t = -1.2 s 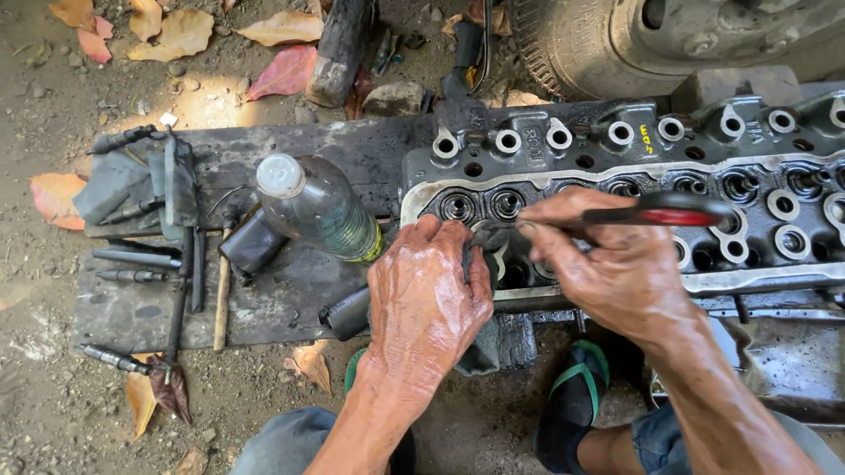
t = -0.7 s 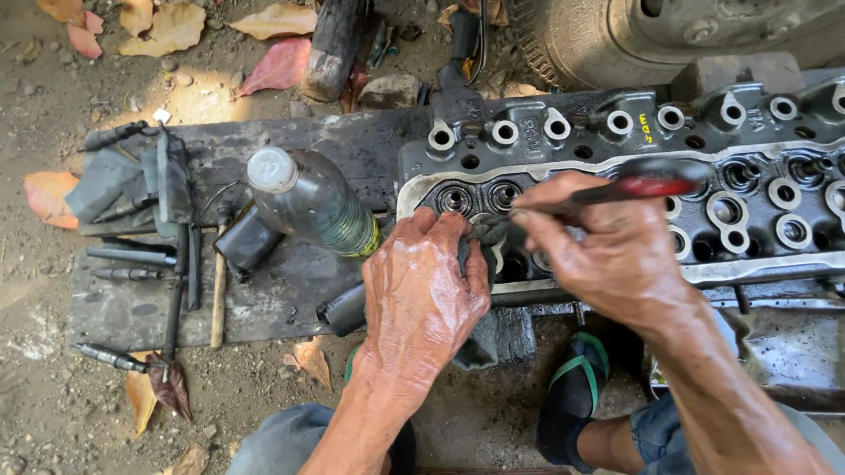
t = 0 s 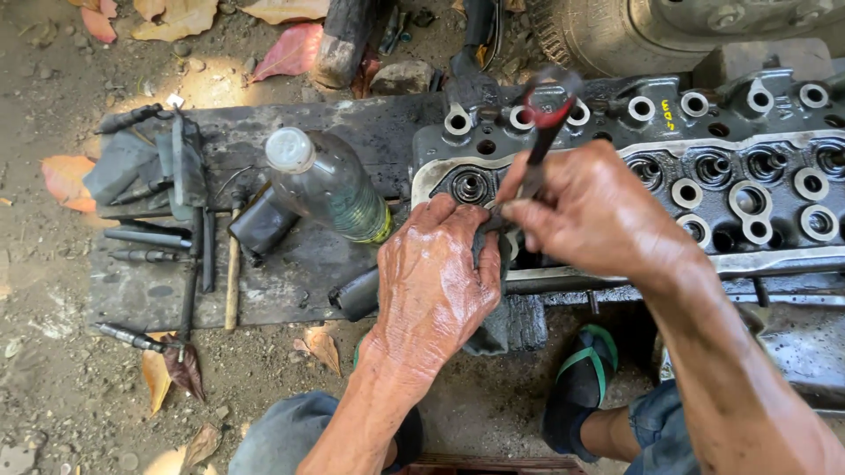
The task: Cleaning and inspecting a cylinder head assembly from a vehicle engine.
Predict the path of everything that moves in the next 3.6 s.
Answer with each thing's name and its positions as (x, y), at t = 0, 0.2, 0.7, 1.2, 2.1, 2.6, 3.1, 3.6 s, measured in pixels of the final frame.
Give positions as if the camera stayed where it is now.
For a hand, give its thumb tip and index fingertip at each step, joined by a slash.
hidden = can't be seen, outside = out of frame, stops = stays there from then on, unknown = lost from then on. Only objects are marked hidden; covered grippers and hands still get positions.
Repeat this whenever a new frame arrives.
red and black handled scissor blade: (539, 148) (604, 141) (623, 158) (567, 207) (574, 237) (656, 213) (609, 182) (549, 251)
dark grey rag: (491, 270) (492, 265) (492, 272) (490, 262) (498, 274) (507, 262) stops
right hand: (513, 211)/(504, 211) (518, 197)/(520, 194) (527, 207)/(531, 200) (521, 211)/(514, 208) (522, 228)/(511, 220) (541, 225)/(544, 217) (521, 201)/(523, 200) (516, 237)/(504, 215)

